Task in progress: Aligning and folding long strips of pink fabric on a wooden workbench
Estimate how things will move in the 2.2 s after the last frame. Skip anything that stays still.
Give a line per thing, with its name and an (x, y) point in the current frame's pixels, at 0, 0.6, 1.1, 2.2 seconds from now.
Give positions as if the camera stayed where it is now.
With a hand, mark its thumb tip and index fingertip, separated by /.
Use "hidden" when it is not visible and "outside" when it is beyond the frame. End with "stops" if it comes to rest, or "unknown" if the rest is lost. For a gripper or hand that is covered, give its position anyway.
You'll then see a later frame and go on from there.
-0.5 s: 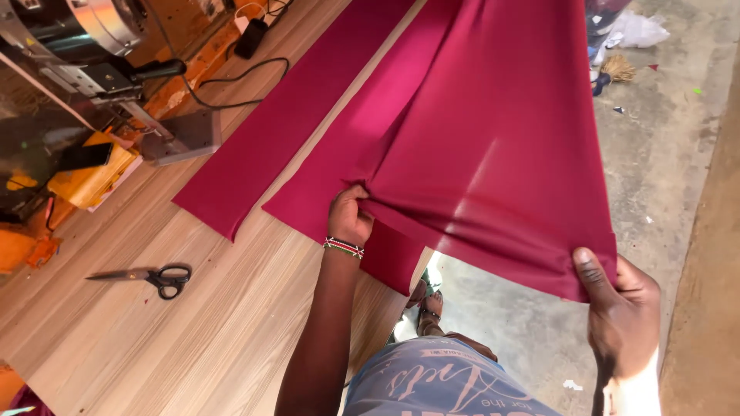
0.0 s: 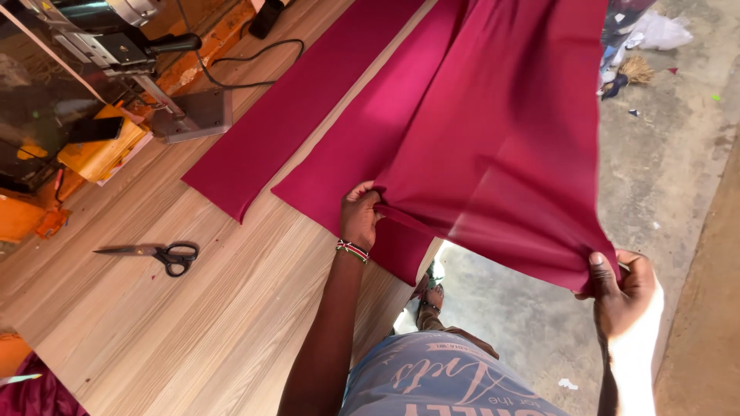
wide pink fabric panel: (497, 139) (460, 145) (419, 142) (393, 161)
left hand: (380, 200)/(381, 185) (334, 205)/(334, 182) (278, 195)/(275, 189) (265, 190)/(260, 188)
right hand: (596, 254)/(596, 260) (518, 280)/(515, 285) (443, 285)/(449, 296) (398, 286)/(400, 287)

